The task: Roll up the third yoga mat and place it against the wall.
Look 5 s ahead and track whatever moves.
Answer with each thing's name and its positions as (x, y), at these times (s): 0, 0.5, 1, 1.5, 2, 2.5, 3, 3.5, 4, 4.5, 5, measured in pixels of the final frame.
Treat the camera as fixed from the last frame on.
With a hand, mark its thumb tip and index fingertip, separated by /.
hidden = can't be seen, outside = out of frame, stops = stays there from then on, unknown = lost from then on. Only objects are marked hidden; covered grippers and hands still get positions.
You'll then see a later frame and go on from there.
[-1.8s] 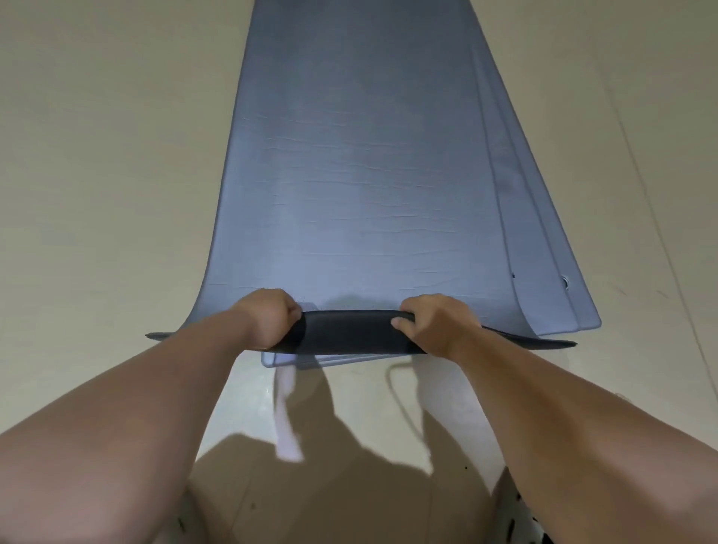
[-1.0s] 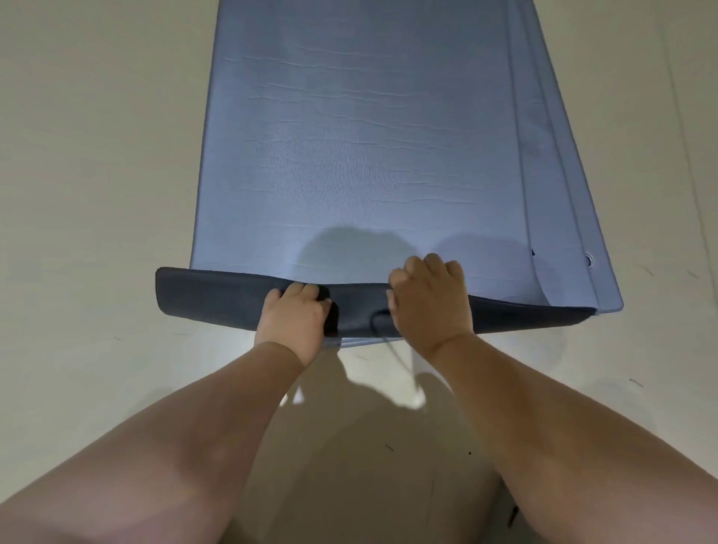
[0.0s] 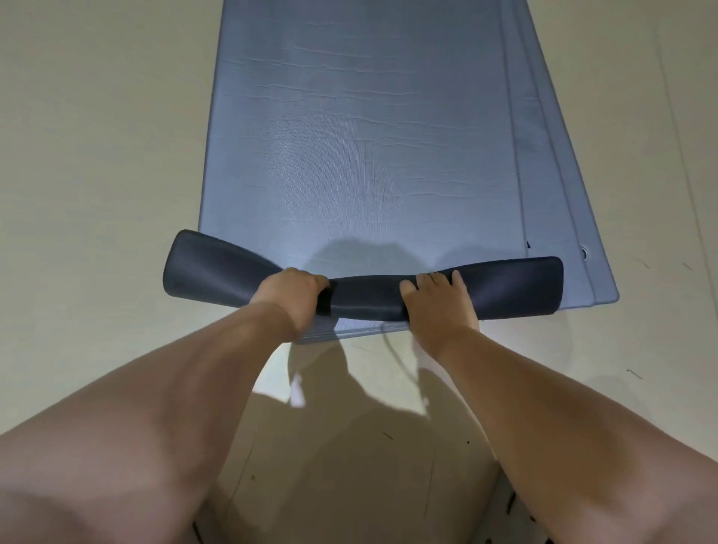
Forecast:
blue-grey yoga mat with black underside: (363, 168) (362, 170) (360, 177) (362, 176) (361, 172) (361, 179) (359, 185) (360, 191) (361, 181) (358, 166) (359, 161)
left hand: (295, 308)/(324, 292) (303, 307)/(318, 291) (311, 262)/(312, 247) (300, 258)/(306, 241) (327, 283)/(334, 256) (332, 313)/(332, 306) (334, 286)/(328, 265) (334, 254)/(334, 235) (334, 304)/(337, 254) (331, 249)/(339, 226) (326, 243)/(346, 204)
right hand: (423, 315)/(410, 288) (408, 307)/(414, 305) (402, 276)/(410, 253) (409, 303)/(398, 257) (407, 285)/(393, 256) (409, 326)/(397, 308) (412, 295)/(405, 267) (404, 300)/(396, 248) (400, 277)/(395, 233) (403, 266)/(393, 222) (388, 264)/(387, 200)

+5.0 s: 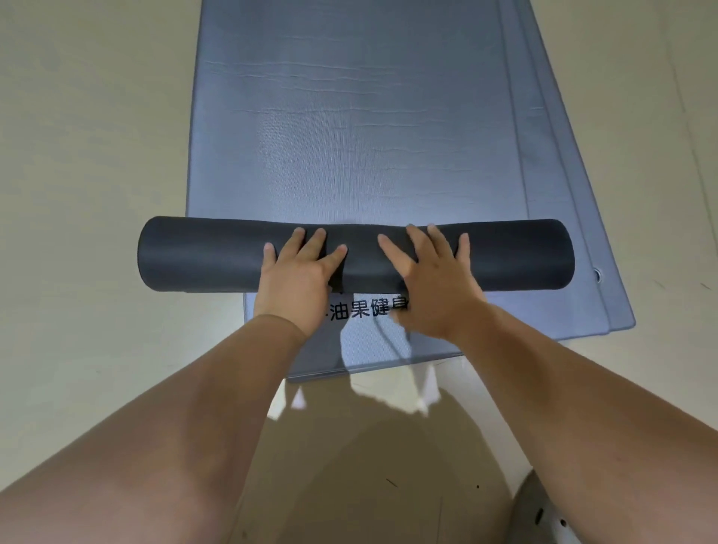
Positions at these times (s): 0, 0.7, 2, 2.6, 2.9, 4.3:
blue-grey yoga mat with black underside: (355, 185) (352, 198) (353, 179) (355, 167) (355, 191) (361, 203)
left hand: (320, 275)/(341, 232) (346, 346)/(336, 272) (360, 334)/(335, 259) (363, 283)/(340, 200) (358, 313)/(333, 233) (374, 347)/(342, 258)
right hand: (389, 297)/(387, 227) (409, 294)/(366, 246) (379, 296)/(402, 203) (411, 249)/(392, 189) (410, 273)/(383, 227) (378, 277)/(402, 211)

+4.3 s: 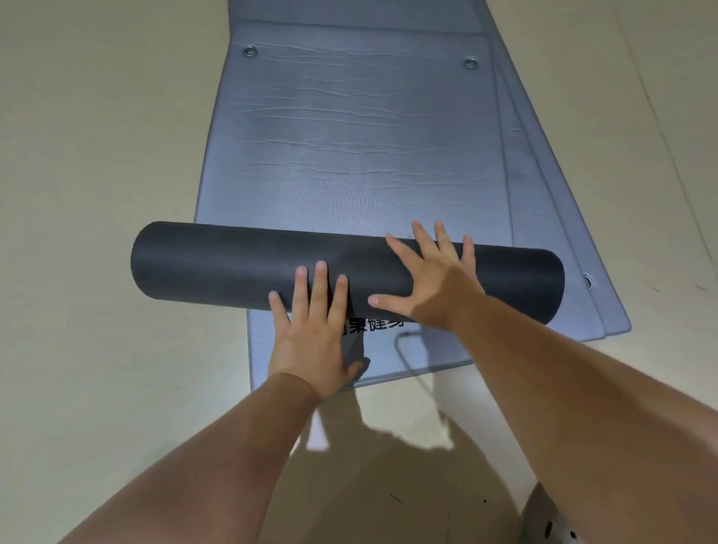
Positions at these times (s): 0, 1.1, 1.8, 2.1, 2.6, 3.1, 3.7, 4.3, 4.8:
blue-grey yoga mat with black underside: (350, 224) (356, 174) (356, 271) (353, 283) (349, 252) (347, 216) (343, 174) (346, 229) (341, 309)
left hand: (370, 359)/(336, 275) (347, 238)/(347, 169) (357, 344)/(359, 304) (354, 359)/(349, 297) (363, 292)/(345, 227) (379, 276)/(342, 178) (330, 219)/(334, 128) (314, 262)/(337, 206) (317, 349)/(338, 281)
right hand: (369, 291)/(390, 229) (392, 229)/(394, 159) (420, 354)/(407, 297) (390, 346)/(400, 272) (367, 306)/(392, 226) (374, 248)/(388, 207) (365, 221)/(372, 132) (383, 267)/(372, 211) (386, 338)/(364, 251)

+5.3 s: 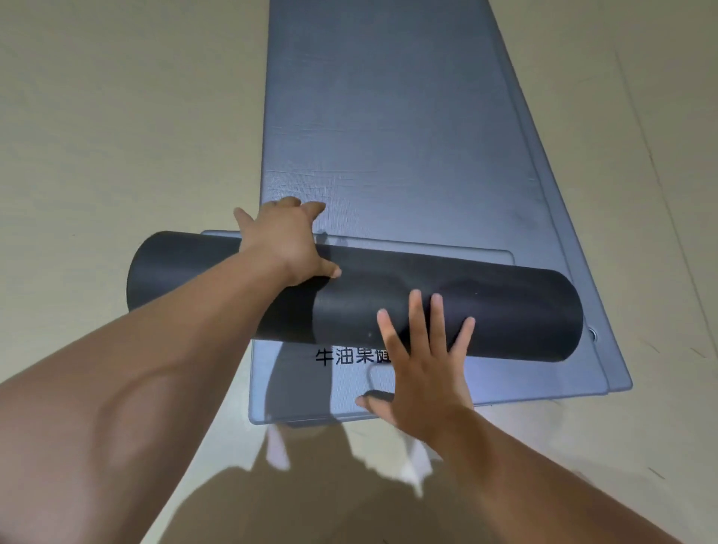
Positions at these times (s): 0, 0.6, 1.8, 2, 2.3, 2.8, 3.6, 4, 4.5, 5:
blue-grey yoga mat with black underside: (355, 296) (361, 237) (348, 292) (355, 291) (359, 285) (370, 275) hidden hidden hidden hidden
left hand: (340, 266)/(319, 198) (336, 287)/(338, 194) (307, 308)/(334, 226) (306, 292)/(275, 277) (352, 285)/(353, 311) (360, 268)/(367, 277) unknown
right hand: (356, 400)/(384, 310) (377, 282)/(384, 178) (350, 345)/(377, 253) (363, 326)/(390, 244) (370, 319)/(394, 241) (368, 310)/(386, 247) unknown

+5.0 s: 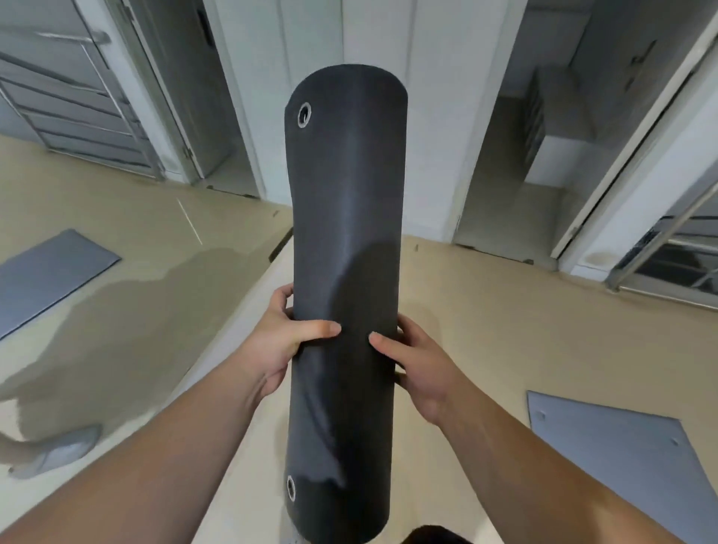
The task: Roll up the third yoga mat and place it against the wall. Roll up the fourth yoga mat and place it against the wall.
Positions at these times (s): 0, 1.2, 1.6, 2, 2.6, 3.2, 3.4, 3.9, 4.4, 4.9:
blue-grey yoga mat with black underside: (344, 308) (392, 157) (391, 221) (397, 252) (388, 250) (380, 245) (382, 242) (387, 237) stops
left hand: (340, 333)/(314, 285) (389, 153)/(381, 140) (388, 220)/(383, 211) (394, 249)/(393, 250) (381, 253)/(381, 248) (377, 243)/(379, 244) (377, 244)/(378, 242) (398, 184)/(396, 181) (434, 139)/(434, 134) (476, 206)/(486, 201)
right hand: (369, 340)/(373, 313) (399, 155)/(413, 147) (392, 221)/(406, 218) (395, 253)/(409, 246) (381, 256)/(400, 258) (371, 253)/(391, 249) (379, 251)/(394, 244) (416, 188)/(428, 187) (457, 144)/(477, 148) (501, 242)/(532, 263)

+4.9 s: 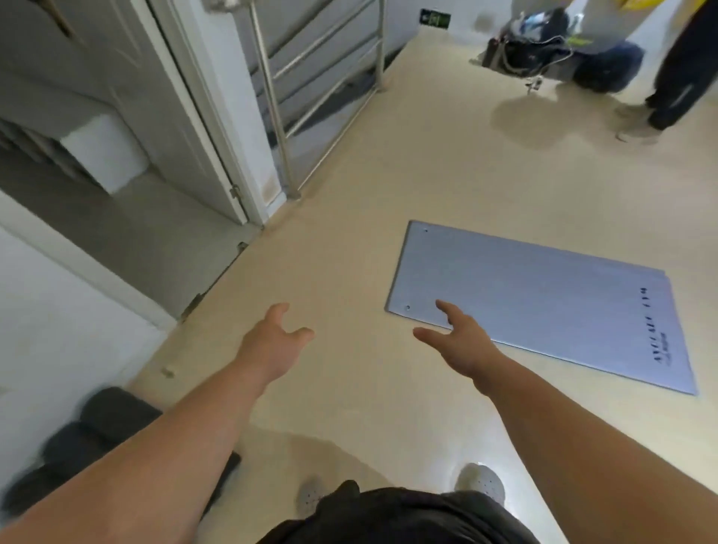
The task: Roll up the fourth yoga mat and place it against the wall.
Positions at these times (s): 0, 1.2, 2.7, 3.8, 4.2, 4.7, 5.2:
blue-grey yoga mat with black underside: (533, 301) (533, 301) (533, 301) (533, 301) (533, 301) (555, 315) (563, 317)
left hand: (310, 330)/(286, 304) outside outside (681, 352)/(660, 352) (691, 356)/(668, 351) (687, 344)/(671, 343) (685, 348)/(693, 349)
right hand: (414, 328)/(436, 299) outside outside (672, 326)/(645, 316) (667, 319)/(646, 315) (673, 321)/(663, 319) (682, 320)/(681, 324)

